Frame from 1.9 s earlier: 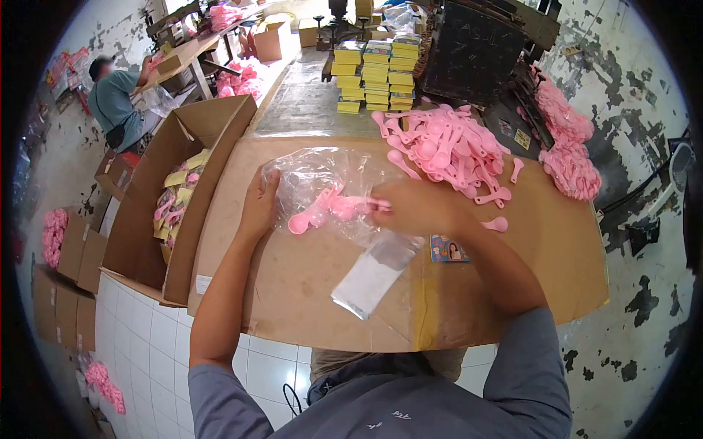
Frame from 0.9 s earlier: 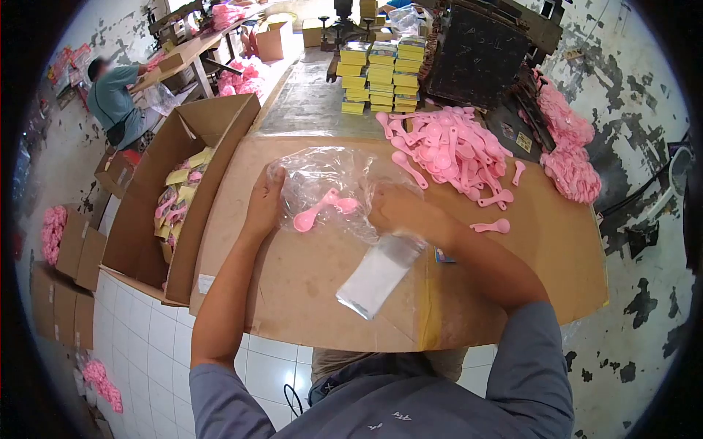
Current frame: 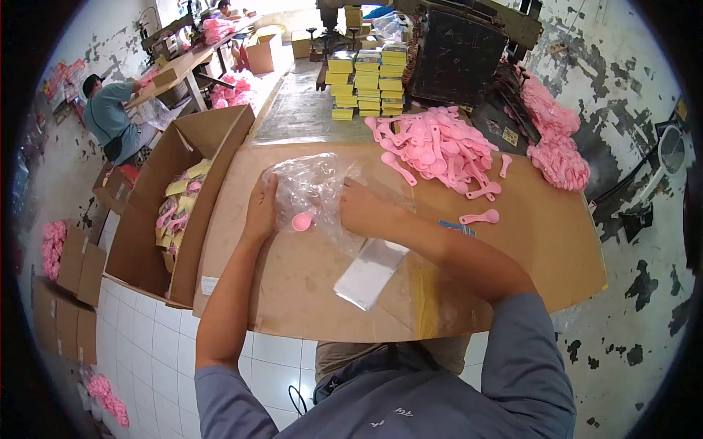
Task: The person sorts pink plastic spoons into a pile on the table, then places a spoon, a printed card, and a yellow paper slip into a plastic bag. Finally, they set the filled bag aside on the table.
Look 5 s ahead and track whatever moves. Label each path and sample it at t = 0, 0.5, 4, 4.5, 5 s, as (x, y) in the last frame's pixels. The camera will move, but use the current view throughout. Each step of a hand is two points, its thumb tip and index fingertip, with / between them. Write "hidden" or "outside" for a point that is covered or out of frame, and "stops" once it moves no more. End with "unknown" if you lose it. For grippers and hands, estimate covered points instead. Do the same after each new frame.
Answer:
large clear plastic bag: (316, 191) (325, 197) (317, 213) (317, 213) (324, 223)
pink plastic spoon: (305, 219) (473, 294) hidden hidden hidden
left hand: (273, 175)/(285, 172) (263, 173)/(271, 176) (246, 311)/(229, 284) (263, 293)/(233, 273) (287, 227)/(288, 201)
right hand: (347, 218)/(346, 214) (489, 297)/(488, 290) unknown

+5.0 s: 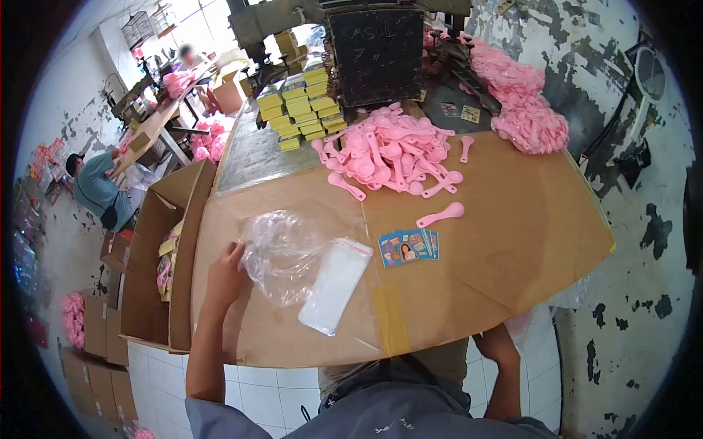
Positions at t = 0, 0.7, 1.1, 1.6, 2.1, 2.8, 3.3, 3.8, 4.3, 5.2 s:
large clear plastic bag: (286, 257) (331, 307) (396, 307) (379, 341) (371, 338) (421, 326) (627, 281) hidden hidden hidden
left hand: (250, 269)/(247, 245) (326, 360)/(300, 319) (386, 349)/(374, 324) (377, 357)/(382, 331) (380, 337)/(369, 314) (418, 356)/(403, 315) (358, 385)/(357, 346) (315, 349)/(303, 321) (298, 321)/(289, 291) (323, 266)/(317, 261)
right hand: (474, 330)/(476, 316) (378, 331)/(373, 319) (401, 316)/(426, 276) (414, 323)/(399, 273) (386, 372)/(383, 358) (414, 360)/(416, 346) (617, 286)/(623, 286) (563, 274)/(567, 259) (571, 274)/(573, 267) (412, 249)/(402, 231)

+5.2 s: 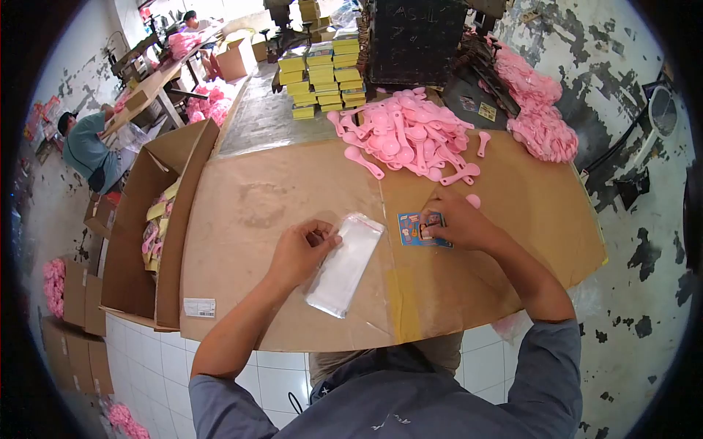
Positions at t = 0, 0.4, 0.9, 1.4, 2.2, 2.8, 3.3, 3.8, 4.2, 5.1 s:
pink plastic spoon: (471, 201) (471, 201) (471, 201) (471, 201) (440, 185) (365, 195) (364, 199) (336, 273) (351, 223) (343, 293)
printed card with yellow back: (420, 228) (424, 222) (381, 204) (371, 240) (351, 248) (351, 255) (350, 257) (343, 268) (353, 226) (351, 273)
small clear plastic bag: (345, 263) (343, 261) (344, 256) (346, 261) (347, 256) (346, 262) (345, 265) (343, 262) (347, 232) (349, 271)
left hand: (337, 243)/(331, 237) (332, 233)/(332, 215) (346, 239)/(347, 221) (355, 251)/(358, 226) (349, 237)/(352, 218) (350, 239)/(355, 224) (345, 233)/(351, 219) (347, 241)/(358, 225) (349, 254)/(350, 213) (342, 245)/(339, 214)
right hand: (429, 234)/(422, 216) (434, 211)/(430, 202) (389, 197)/(383, 185) (373, 225)/(364, 214) (444, 189)/(436, 175) (374, 184)/(364, 150) (376, 190)/(371, 154) (363, 225)/(347, 214) (366, 216)/(359, 203) (349, 231)/(345, 212)

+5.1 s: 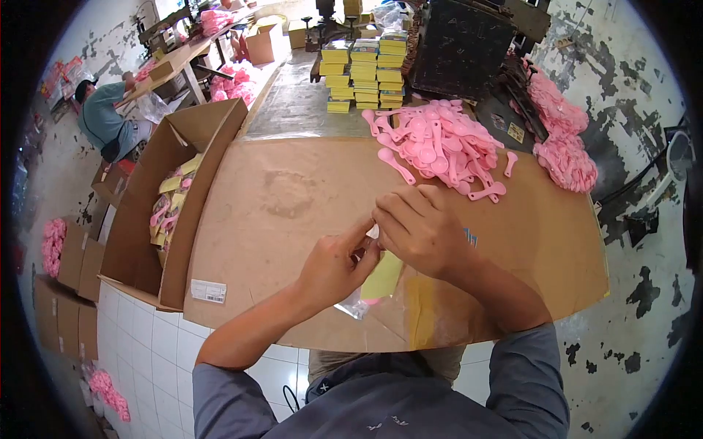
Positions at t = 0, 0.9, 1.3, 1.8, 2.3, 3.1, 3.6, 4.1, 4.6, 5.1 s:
pink plastic spoon: (372, 296) (389, 270) (397, 263) (403, 260) (398, 260) (392, 255) (237, 142) hidden hidden hidden
printed card with yellow back: (381, 277) (383, 264) (387, 253) (393, 252) (392, 251) (387, 246) (218, 138) hidden hidden hidden
small clear plastic bag: (379, 274) (386, 254) (387, 250) (394, 249) (392, 251) (387, 246) (222, 139) hidden hidden hidden
printed card with yellow back: (446, 238) (446, 238) (446, 238) (446, 238) (446, 238) (446, 238) (446, 238) (461, 231) (436, 216) (397, 232)
small clear plastic bag: (354, 303) (354, 303) (354, 303) (354, 303) (354, 303) (354, 303) (354, 303) (392, 261) (384, 248) (365, 248)
left hand: (375, 247)/(376, 216) (368, 228)/(373, 209) (365, 220)/(368, 204) (368, 232)/(375, 221) (365, 227)/(373, 226) (366, 232)/(373, 217) (207, 161)/(222, 147) (367, 242)/(360, 227) (366, 226)/(362, 207) (376, 246)/(372, 211)
right hand: (388, 235)/(387, 216) (523, 207)/(522, 194) (395, 237)/(384, 223) (407, 226)/(397, 220) (410, 230)/(401, 225) (405, 251)/(394, 223) (455, 221)/(452, 200) (463, 235)/(460, 223) (441, 218)/(433, 200) (408, 225)/(396, 207)

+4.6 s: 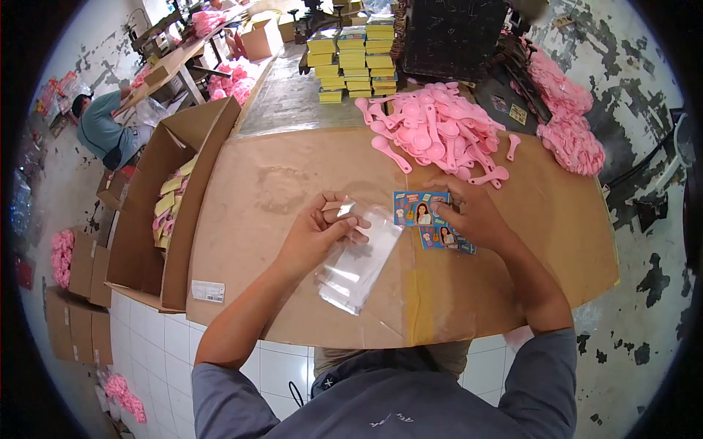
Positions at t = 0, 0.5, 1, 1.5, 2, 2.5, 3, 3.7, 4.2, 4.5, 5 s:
pink plastic spoon: (490, 177) (490, 177) (490, 177) (449, 188) (383, 207) (354, 266) (376, 235) (360, 250) (351, 259) (357, 255) (367, 244)
printed card with yellow back: (421, 209) (381, 231) (354, 249) (357, 250) (359, 262) (355, 266) (376, 239) (356, 277) (350, 268) (355, 259) (363, 254)
small clear plastic bag: (351, 250) (338, 250) (347, 244) (353, 248) (349, 254) (333, 261) (337, 248) (327, 280) (328, 266) (340, 258) (350, 254)
left hand: (356, 220)/(353, 200) (367, 240)/(363, 203) (362, 231)/(364, 207) (365, 231)/(368, 209) (368, 236)/(374, 220) (364, 235)/(374, 216) (379, 259)/(378, 210) (372, 252)/(359, 205) (363, 237)/(370, 212) (360, 228)/(368, 214) (358, 222)/(367, 213)
right hand: (436, 208)/(428, 188) (400, 217)/(385, 199) (431, 211)/(429, 208) (450, 198)/(447, 182) (387, 198)/(392, 160) (384, 232)/(373, 226) (394, 227)/(380, 208) (370, 227)/(367, 206) (550, 182)/(547, 182) (575, 192)/(573, 172) (387, 230)/(379, 211)

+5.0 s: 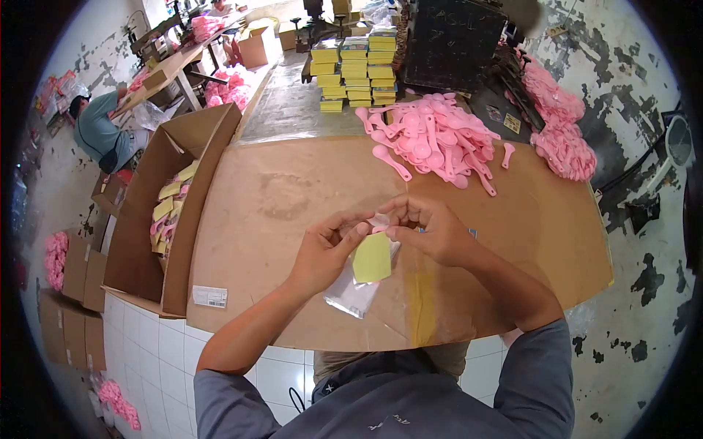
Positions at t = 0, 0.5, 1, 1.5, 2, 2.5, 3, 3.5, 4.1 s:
printed card with yellow back: (372, 257) (379, 249) (381, 249) (381, 249) (376, 236) hidden hidden hidden hidden
small clear plastic bag: (372, 251) (379, 246) (381, 247) (381, 248) (375, 237) hidden hidden hidden hidden
printed card with yellow back: (434, 241) (434, 241) (434, 241) (434, 241) (434, 241) (443, 234) (436, 227) (411, 204) (391, 203)
small clear plastic bag: (355, 288) (355, 288) (355, 288) (355, 288) (355, 288) (355, 288) (367, 263) (356, 258) (362, 257)
left hand: (365, 227)/(373, 218) (359, 226)/(364, 217) (349, 232)/(361, 221) (359, 229)/(362, 222) (363, 243)/(364, 233) (344, 223)/(338, 210) (357, 232)/(350, 225) (359, 226)/(353, 204) (372, 243)/(354, 195)
right hand: (393, 234)/(384, 216) (399, 222)/(390, 217) (406, 223)/(396, 220) (400, 228)/(392, 211) (399, 238)/(387, 212) (455, 233)/(451, 218) (445, 223)/(441, 212) (421, 196)/(416, 187) (408, 195)/(401, 183)

